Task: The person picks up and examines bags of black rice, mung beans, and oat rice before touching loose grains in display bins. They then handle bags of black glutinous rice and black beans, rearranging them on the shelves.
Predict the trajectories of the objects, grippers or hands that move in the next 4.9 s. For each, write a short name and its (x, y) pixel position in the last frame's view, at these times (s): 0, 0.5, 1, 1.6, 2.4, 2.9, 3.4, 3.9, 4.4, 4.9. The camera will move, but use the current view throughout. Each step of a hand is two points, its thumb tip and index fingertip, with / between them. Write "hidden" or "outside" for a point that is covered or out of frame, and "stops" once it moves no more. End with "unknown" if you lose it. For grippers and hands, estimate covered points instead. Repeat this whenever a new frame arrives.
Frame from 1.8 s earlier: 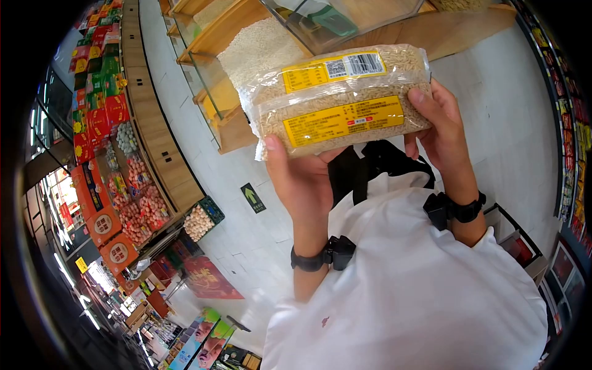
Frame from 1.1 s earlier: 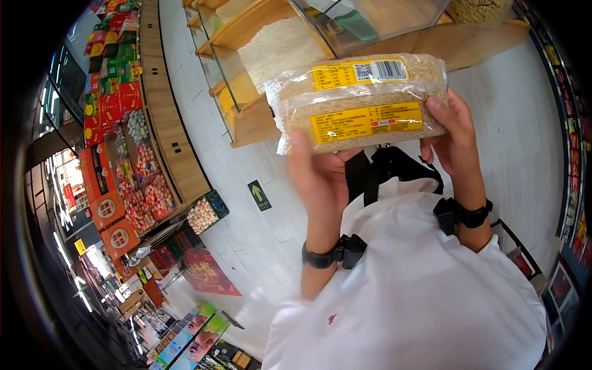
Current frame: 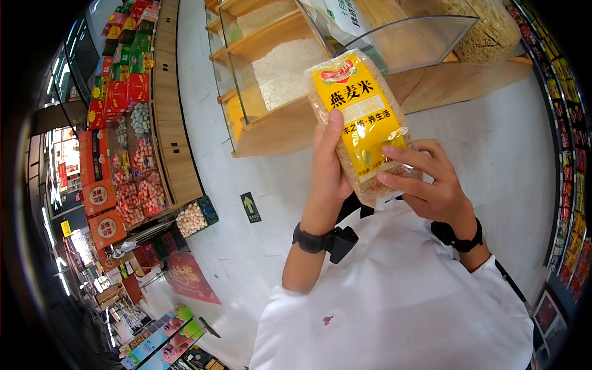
yellow-labeled clear bag of oat rice: (361, 125) (372, 125) (380, 118) (373, 127) (366, 126) (370, 134) (388, 151) (398, 148) (401, 145) (404, 143)
left hand: (331, 108)/(351, 96) (350, 122)/(358, 98) (335, 114)/(357, 93) (318, 99)/(357, 86) (315, 109)/(346, 91) (324, 112)/(357, 99) (357, 119)/(380, 119) (375, 133)/(390, 132) (393, 157)/(379, 129) (396, 197)/(384, 126)
right hand: (403, 177)/(384, 175) (426, 157)/(407, 117) (405, 170)/(394, 144) (417, 177)/(393, 143) (401, 185)/(384, 144) (407, 130)/(393, 100) (388, 116)/(373, 122) (407, 131)/(389, 131) (413, 114)/(400, 112) (414, 106)/(397, 107)

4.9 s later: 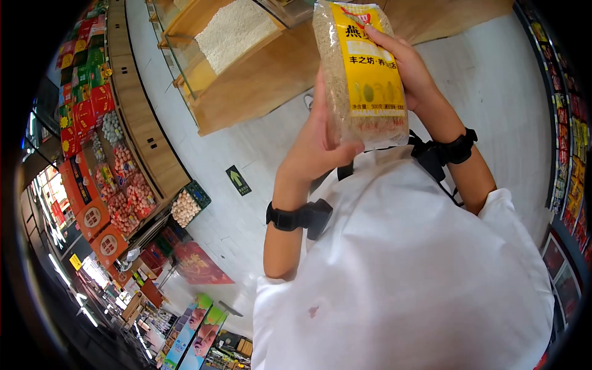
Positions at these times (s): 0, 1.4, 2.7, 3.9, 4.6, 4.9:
yellow-labeled clear bag of oat rice: (364, 74) (345, 67) (335, 74) hidden hidden hidden
left hand: (364, 144)/(333, 59) (329, 101)/(285, 74) (311, 136)/(262, 114) outside unknown
right hand: (369, 28)/(349, 35) (388, 43)/(373, 37) (443, 54)/(350, 33) unknown

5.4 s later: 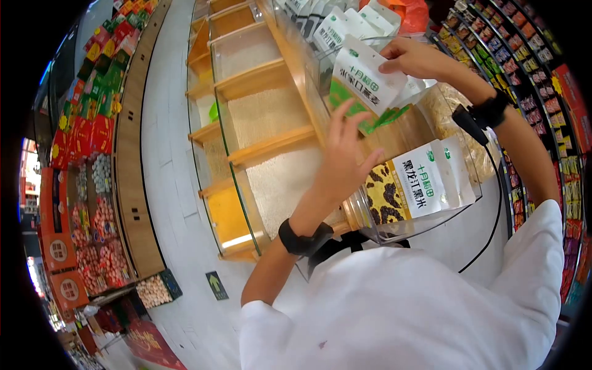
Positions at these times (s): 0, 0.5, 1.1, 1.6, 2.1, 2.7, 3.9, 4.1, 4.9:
white and green oat pouch: (364, 85) (443, 97) (242, 182) (215, 205) (220, 208) (362, 148) (312, 161) (308, 182) (282, 187)
white and green oat pouch: (407, 97) (397, 90) (388, 84) (388, 84) (386, 80) (464, 77) (337, 89) (344, 115) (323, 120)
white and green oat pouch: hidden hidden hidden hidden hidden hidden (409, 76) (404, 69) (402, 61)
left hand: (380, 150)/(369, 112) (395, 152)/(373, 92) (252, 184)/(294, 170) (234, 206)/(247, 212) (223, 210)/(247, 187) (330, 184)/(286, 122) (285, 194)/(266, 165) (287, 206)/(259, 170) (263, 212)/(253, 174)
right hand: (381, 69)/(387, 70) (509, 60)/(471, 40) (407, 66)/(420, 60) (409, 59)/(413, 52) (408, 53)/(415, 47) (502, 36)/(500, 41) (419, 67)/(424, 65) (422, 66)/(425, 58) (429, 149)/(391, 57)

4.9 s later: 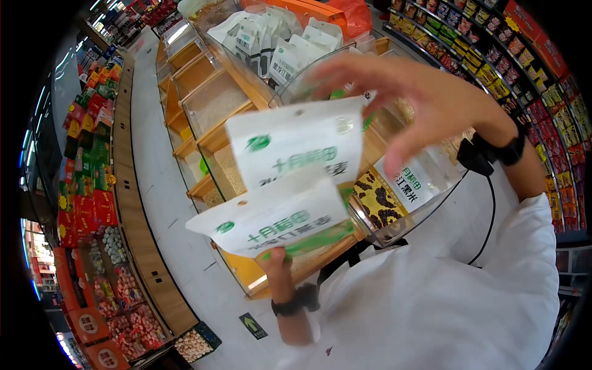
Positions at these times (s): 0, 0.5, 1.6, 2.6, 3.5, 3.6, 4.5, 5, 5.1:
white and green oat pouch: (279, 222) (342, 86) (339, 122) (350, 129) (344, 110) (344, 110) (344, 110) (344, 110) hidden
white and green oat pouch: (298, 153) (412, 97) (372, 111) (371, 91) hidden hidden hidden hidden hidden
left hand: (268, 250)/(251, 218) (319, 99)/(303, 79) (331, 116)/(326, 91) (386, 116)/(359, 106) (330, 205)/(326, 192) (266, 269)/(265, 262) (171, 274)/(171, 273) (162, 230)/(163, 224) (163, 213)/(164, 207)
right hand: (372, 164)/(320, 91) (414, 68)/(398, 47) (362, 80)/(373, 76) (519, 191)/(519, 183) outside outside (212, 282)/(213, 276) (210, 261)/(213, 258) (211, 261)/(214, 260)

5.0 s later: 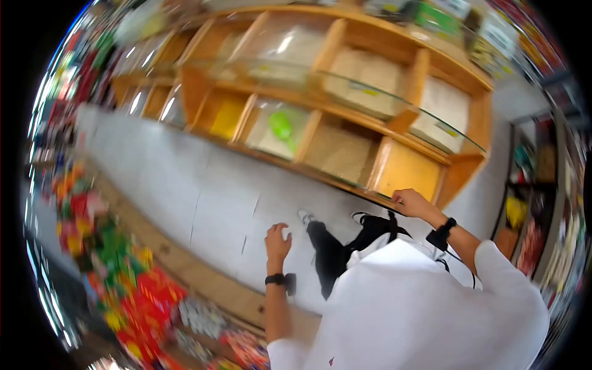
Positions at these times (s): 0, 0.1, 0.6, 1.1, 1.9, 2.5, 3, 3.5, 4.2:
left hand: (289, 233)/(285, 225) (277, 212)/(274, 202) (283, 110)/(288, 96) (278, 103)/(284, 94) (258, 147)/(265, 139) (200, 187)/(203, 183) (194, 197)/(196, 194) (168, 193)/(170, 190) (143, 162)/(145, 161)
right hand: (395, 204)/(395, 199) (391, 205)/(392, 202) (386, 211)/(386, 210) (360, 180)/(360, 179) (263, 58)/(263, 42) (267, 55)/(266, 42) (261, 63)/(260, 51) (181, 101)/(182, 97) (166, 119)/(168, 118)

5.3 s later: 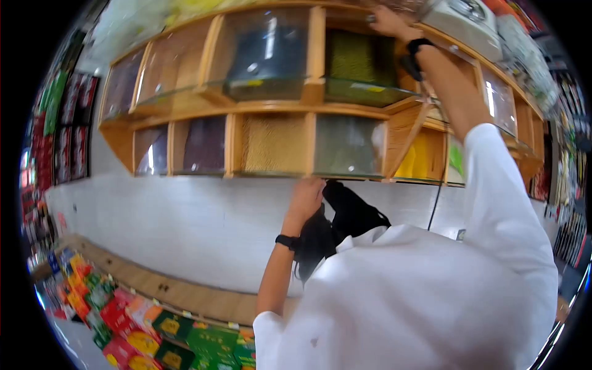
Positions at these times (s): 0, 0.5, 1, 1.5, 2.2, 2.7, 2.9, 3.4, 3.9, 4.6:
clear mung bean bin lid with knob: (363, 18) (371, 55) (373, 48) stops
clear grain bin lid with knob: (452, 49) (452, 49) (448, 47) (442, 51) (458, 80) (452, 76) stops
white and black glutinous rice pouch: hidden hidden hidden hidden (536, 76) (536, 76) (536, 75) (535, 77) hidden (521, 120)
left hand: (320, 190)/(323, 181) (354, 178)/(358, 164) (354, 178)/(359, 166) (361, 232)/(361, 225) (460, 162)/(463, 155) (500, 116)/(499, 100) unknown
right hand: (370, 23)/(363, 3) (375, 79)/(377, 73) (459, 50)/(458, 45) (456, 54)/(456, 55) (487, 115)/(485, 106) (551, 86)/(553, 79) (546, 74)/(547, 64) (546, 72)/(546, 68) unknown

